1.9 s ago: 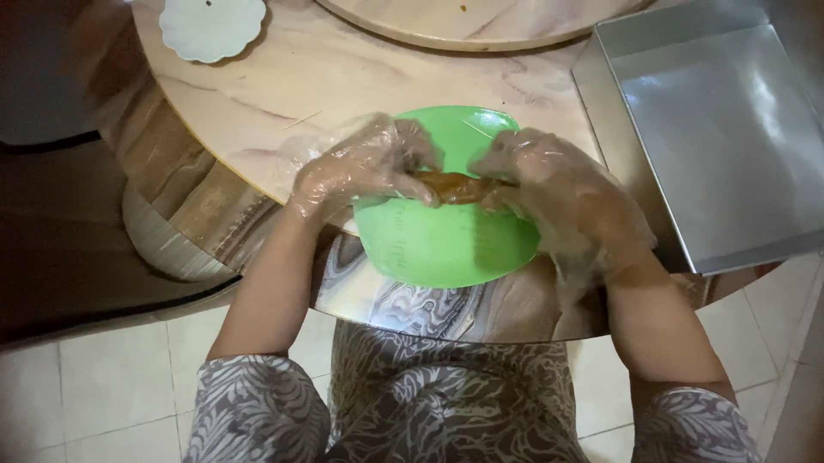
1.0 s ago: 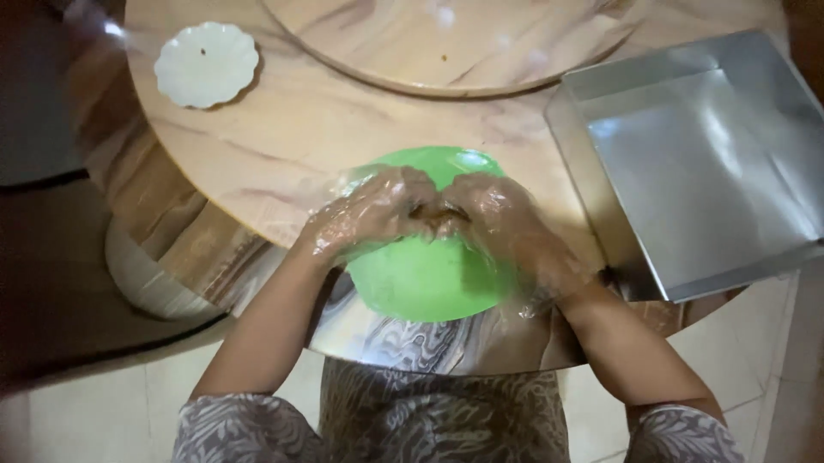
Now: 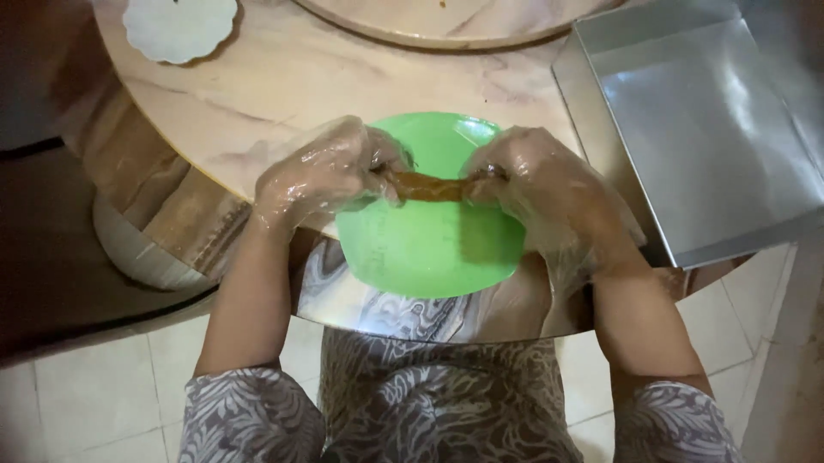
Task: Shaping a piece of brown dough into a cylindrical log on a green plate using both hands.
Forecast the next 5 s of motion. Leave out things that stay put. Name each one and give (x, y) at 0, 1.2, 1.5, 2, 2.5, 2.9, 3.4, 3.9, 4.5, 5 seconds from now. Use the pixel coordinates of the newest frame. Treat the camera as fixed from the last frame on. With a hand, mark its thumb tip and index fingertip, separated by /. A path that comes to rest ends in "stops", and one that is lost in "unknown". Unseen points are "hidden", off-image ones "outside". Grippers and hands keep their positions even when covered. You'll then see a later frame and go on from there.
piece of brown dough: (431, 188) (393, 175) (403, 175) (408, 187) (423, 188) (420, 184) (416, 188) (423, 192) (420, 198) (449, 203)
green plastic plate: (431, 205) (425, 171) (423, 177) (415, 188) (417, 190) (418, 187) (420, 189) (418, 191) (423, 193) (443, 196)
left hand: (389, 195)/(400, 186) (366, 118)/(372, 97) (360, 115)/(370, 110) (371, 131)/(357, 97) (395, 197)/(410, 172) (389, 165)/(402, 153) (388, 203)/(413, 157) (387, 167)/(398, 161) (388, 193)/(403, 158) (400, 209)/(416, 186)
right hand: (477, 186)/(463, 180) (438, 182)/(430, 182) (429, 173)/(419, 162) (438, 189)/(434, 175) (468, 199)/(460, 182) (463, 185)/(453, 181) (451, 222)/(444, 202) (443, 180)/(443, 178) (517, 145)/(509, 145) (505, 136)/(506, 126)

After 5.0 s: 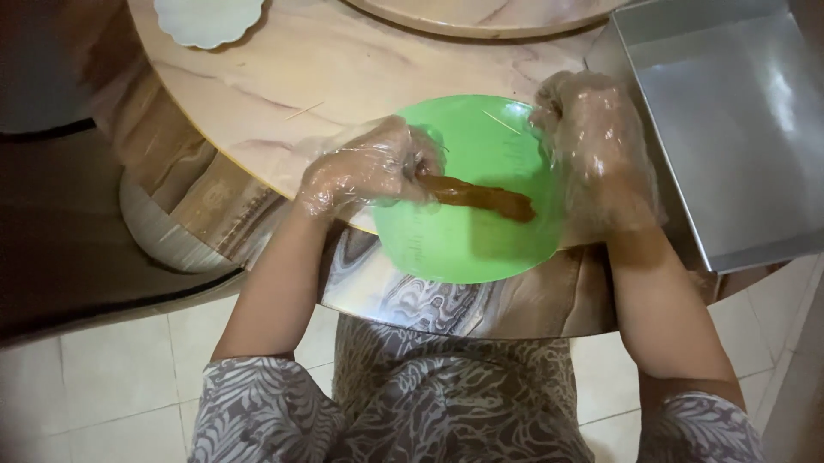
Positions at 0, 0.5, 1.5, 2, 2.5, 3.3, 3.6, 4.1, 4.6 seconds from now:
piece of brown dough: (474, 195) (446, 183) (458, 188) (454, 191) (455, 188) (457, 191) (464, 190) (465, 196) (466, 189)
left hand: (424, 200)/(441, 178) (442, 200)/(456, 176) (453, 210)/(466, 183) (455, 200)/(471, 179) (460, 197)/(477, 182) (421, 195)/(447, 167) (423, 201)/(440, 170) (431, 170)/(439, 165) (451, 192)/(459, 175)
right hand: (534, 130)/(535, 120) (459, 204)/(467, 193) (474, 199)/(480, 190) (476, 207)/(477, 206) (479, 192)/(482, 192) (495, 206)/(502, 203) (506, 202)/(502, 196) (508, 184)/(499, 178) (483, 200)/(481, 189)

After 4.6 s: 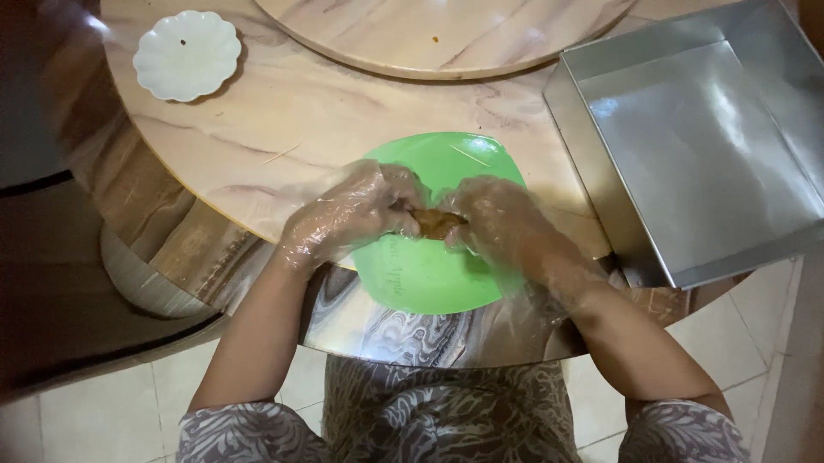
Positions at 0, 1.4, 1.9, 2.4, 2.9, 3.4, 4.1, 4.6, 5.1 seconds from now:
piece of brown dough: (436, 224) (426, 227) stops
left hand: (422, 228)/(428, 212) (424, 237)/(439, 206) (424, 240)/(437, 219) (396, 244)/(420, 200) (402, 228)/(422, 208) (385, 235)/(392, 215) (380, 225)/(393, 201) (376, 236)/(398, 203) (375, 235)/(395, 212)
right hand: (454, 233)/(452, 222) (443, 238)/(450, 221) (443, 243)/(452, 229) (459, 238)/(469, 232) (447, 233)/(454, 228) (467, 233)/(467, 233) (479, 216)/(483, 228) (485, 230)/(485, 229) (485, 220)/(476, 217)

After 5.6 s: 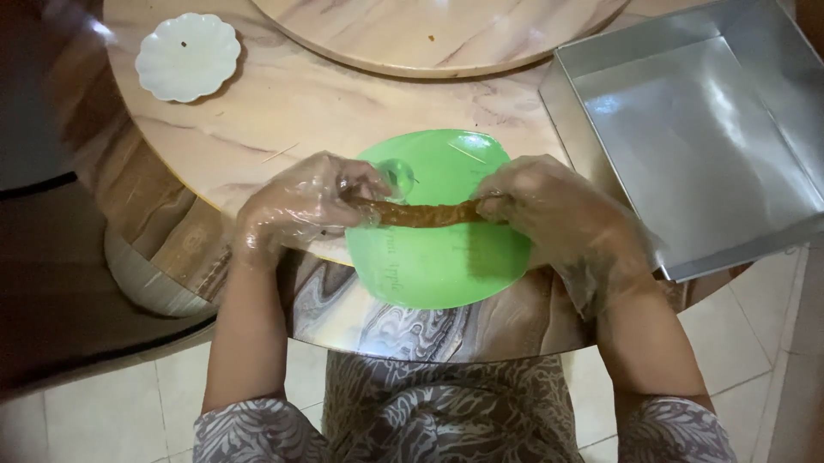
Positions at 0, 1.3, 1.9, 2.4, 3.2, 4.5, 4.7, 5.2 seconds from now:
left hand: (375, 223)/(390, 198) (430, 235)/(440, 207) (435, 231)/(435, 213) (438, 229)/(438, 208) (440, 225)/(436, 206) (440, 228)/(434, 207) (440, 228)/(433, 207) (444, 222)/(439, 204)
right hand: (482, 219)/(477, 210) (443, 237)/(449, 231) (436, 218)/(441, 220) stops

